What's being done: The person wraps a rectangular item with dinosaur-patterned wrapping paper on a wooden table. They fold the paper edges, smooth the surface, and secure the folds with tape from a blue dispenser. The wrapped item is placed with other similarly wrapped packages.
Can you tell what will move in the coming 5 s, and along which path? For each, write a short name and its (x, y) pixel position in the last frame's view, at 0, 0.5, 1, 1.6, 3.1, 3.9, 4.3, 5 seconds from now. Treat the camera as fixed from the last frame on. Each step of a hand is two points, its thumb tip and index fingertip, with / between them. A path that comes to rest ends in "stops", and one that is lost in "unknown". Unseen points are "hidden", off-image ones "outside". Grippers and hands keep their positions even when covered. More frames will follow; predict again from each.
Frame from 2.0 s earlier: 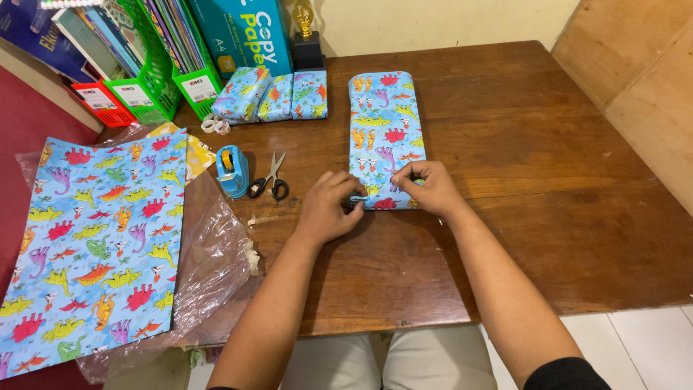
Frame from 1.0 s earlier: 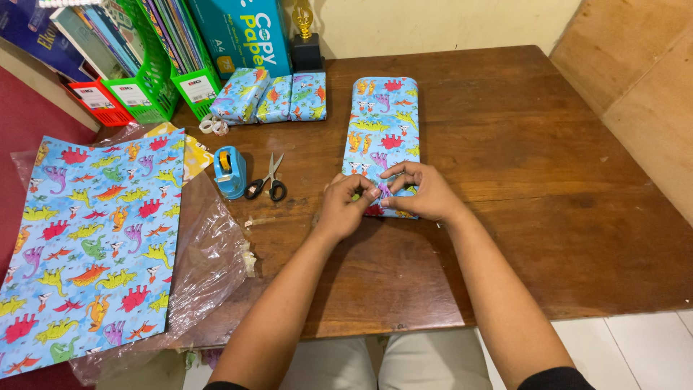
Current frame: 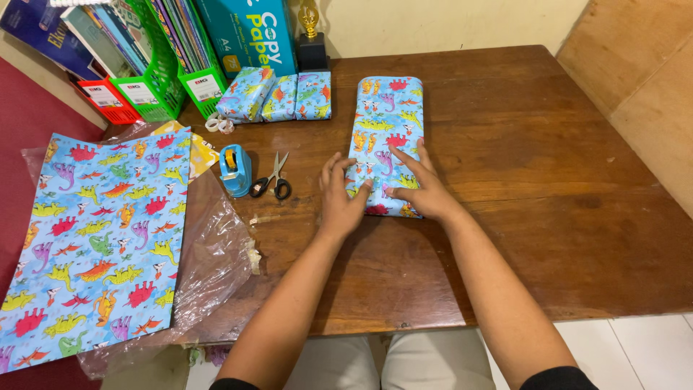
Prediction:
large package in dinosaur wrapping paper: (387, 146) (386, 144) (394, 128) (392, 131) (381, 148) stops
left hand: (369, 182)/(353, 159) (384, 189)/(341, 159) (383, 195)/(344, 156) (381, 198)/(349, 163) (376, 195)/(342, 171) (360, 190)/(344, 173) (360, 193)/(344, 172) (379, 202)/(343, 172)
right hand: (388, 196)/(391, 148) (386, 192)/(390, 152) (387, 192)/(442, 125) (388, 200)/(426, 123) (389, 227)/(374, 185) (386, 204)/(397, 178) (386, 200)/(393, 192) (386, 196)/(392, 187)

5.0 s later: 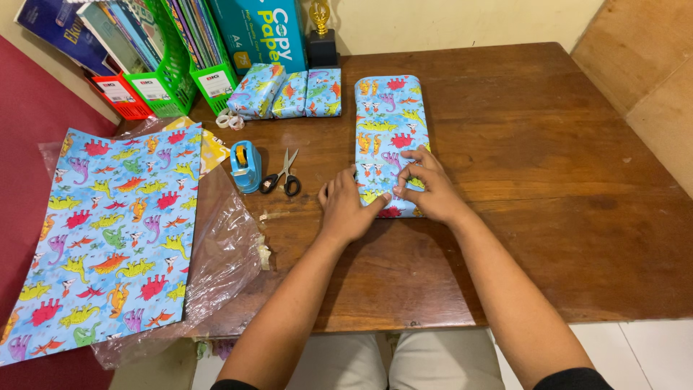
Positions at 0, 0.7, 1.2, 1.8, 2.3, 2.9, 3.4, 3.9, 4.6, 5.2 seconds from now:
blue tape dispenser: (246, 167) (246, 167) (246, 167) (246, 167) (246, 167) (246, 167) (246, 167) (240, 163) stops
left hand: (388, 198)/(352, 168) (391, 196)/(353, 168) (393, 200)/(354, 169) (388, 194)/(352, 168) (385, 194)/(352, 166) (324, 166)/(319, 147) (208, 161)/(205, 162) (220, 158)/(224, 169) (226, 191)/(233, 199) (228, 192)/(234, 200)
right hand: (395, 193)/(401, 184) (396, 191)/(393, 165) (395, 191)/(393, 166) (395, 190)/(392, 167) (394, 191)/(393, 166) (347, 210)/(338, 171) (241, 182)/(231, 149) (234, 179)/(224, 154) (222, 173)/(209, 156) (228, 180)/(214, 150)

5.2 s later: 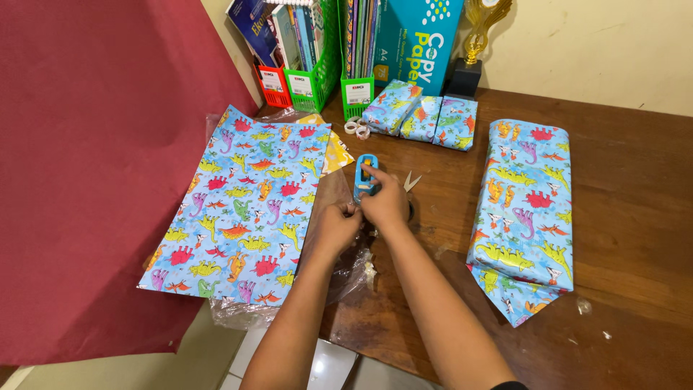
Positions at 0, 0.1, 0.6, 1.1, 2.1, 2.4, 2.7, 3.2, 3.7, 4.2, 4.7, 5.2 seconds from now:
strip of clear tape: (357, 202) (358, 201) (358, 207) (360, 209) (465, 210) (504, 220) (523, 222) (559, 242) (546, 246) (529, 240) stops
left hand: (361, 208)/(362, 217) (360, 209)/(361, 218) (361, 212)/(362, 220) (362, 214)/(362, 223) (456, 218)/(458, 221) (473, 216)/(481, 215) (494, 205)/(496, 196) (545, 239)/(549, 218) (537, 239)/(531, 234) (517, 230)/(515, 229) (509, 221)/(508, 220) (513, 229)/(512, 227)
right hand: (364, 197)/(363, 166) (366, 196)/(362, 165) (364, 198)/(362, 172) (365, 195)/(368, 171) (480, 195)/(490, 162) (533, 218)/(551, 188) (576, 221)/(599, 185) (657, 255)/(629, 191) (638, 257)/(629, 196) (563, 291)/(601, 207) (555, 371)/(549, 245) (552, 305)/(549, 260)

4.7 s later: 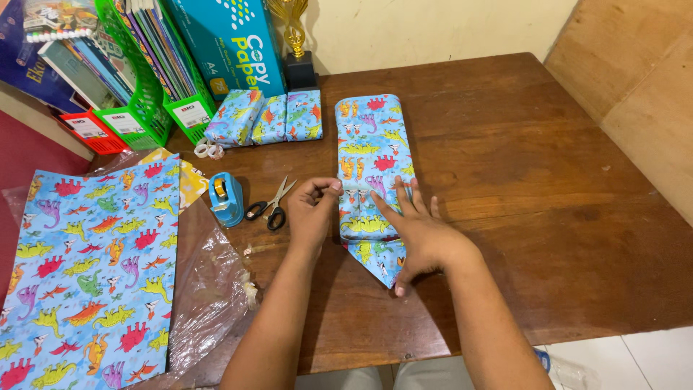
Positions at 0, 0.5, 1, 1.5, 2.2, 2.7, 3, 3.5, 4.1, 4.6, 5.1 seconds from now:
strip of clear tape: (353, 195) (357, 196) (365, 202) (367, 207) (366, 205) (371, 216) stops
left hand: (338, 184)/(339, 184) (344, 190)/(345, 188) (357, 197)/(354, 192) (364, 206)/(362, 202) (364, 205)/(366, 201) (371, 218)/(373, 208) (376, 224)/(376, 211) (376, 222)/(376, 209) (373, 222)/(371, 211) stops
right hand: (407, 298)/(372, 193) (392, 243)/(377, 206) (372, 216)/(378, 206) (373, 216)/(372, 198) (370, 209)/(372, 198) (369, 208)/(372, 198) (370, 211)/(373, 199) (370, 210)/(373, 200) (376, 208)/(373, 199) stops

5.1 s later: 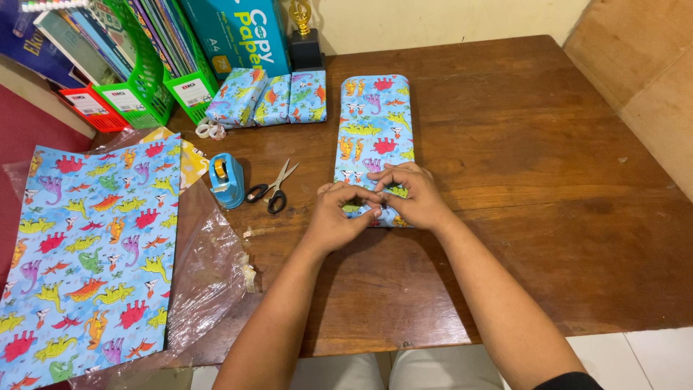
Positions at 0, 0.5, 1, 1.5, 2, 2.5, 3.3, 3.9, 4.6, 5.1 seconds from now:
strip of clear tape: (380, 206) (381, 206) (377, 201) (373, 196) (373, 192) (373, 192) (373, 194) hidden hidden hidden
left hand: (378, 214)/(376, 202) (379, 219)/(376, 202) (375, 201)/(372, 201) (372, 195)/(370, 194) (375, 192)/(370, 193) (372, 193)/(369, 192) (374, 195)/(370, 194) (375, 194)/(334, 142) (359, 189)/(333, 161) (368, 201)/(330, 163)
right hand: (383, 197)/(380, 188) (381, 197)/(380, 187) (377, 203)/(381, 187) (379, 204)/(381, 189) (387, 203)/(380, 188) (377, 218)/(380, 185) (378, 219)/(378, 179) (373, 211)/(374, 168) (380, 195)/(384, 157) (379, 211)/(390, 160)

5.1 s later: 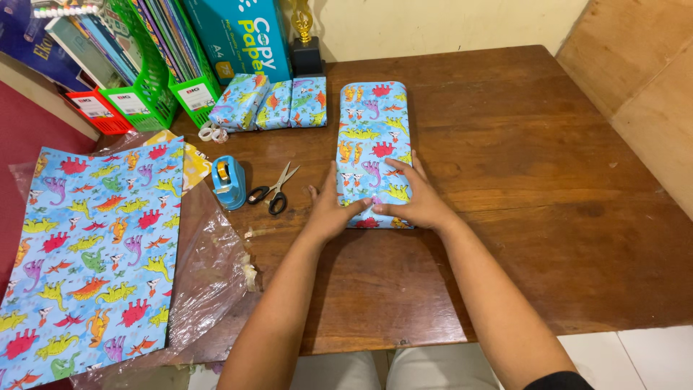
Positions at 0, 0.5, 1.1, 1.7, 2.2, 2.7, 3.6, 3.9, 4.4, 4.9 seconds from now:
blue tape dispenser: (228, 183) (228, 183) (228, 183) (228, 183) (228, 183) (216, 180) (212, 182) (210, 183) (212, 183) (205, 180)
strip of clear tape: hidden hidden hidden hidden hidden hidden (204, 199) (207, 209) (212, 214) (236, 197)
left hand: (368, 202)/(330, 165) (372, 203)/(330, 163) (369, 202)/(328, 158) (272, 177)/(269, 167) (193, 180)/(190, 181) (201, 181)/(202, 191) (204, 198)/(209, 209) (211, 214)/(215, 224) (217, 220)/(218, 228) (232, 207)/(232, 215)
right hand: (378, 212)/(389, 162) (381, 205)/(384, 164) (379, 204)/(383, 165) (351, 198)/(346, 180) (235, 214)/(225, 179) (218, 202)/(201, 171) (219, 198)/(206, 180) (215, 201)/(205, 183) (219, 201)/(214, 186) (245, 185)/(244, 166)

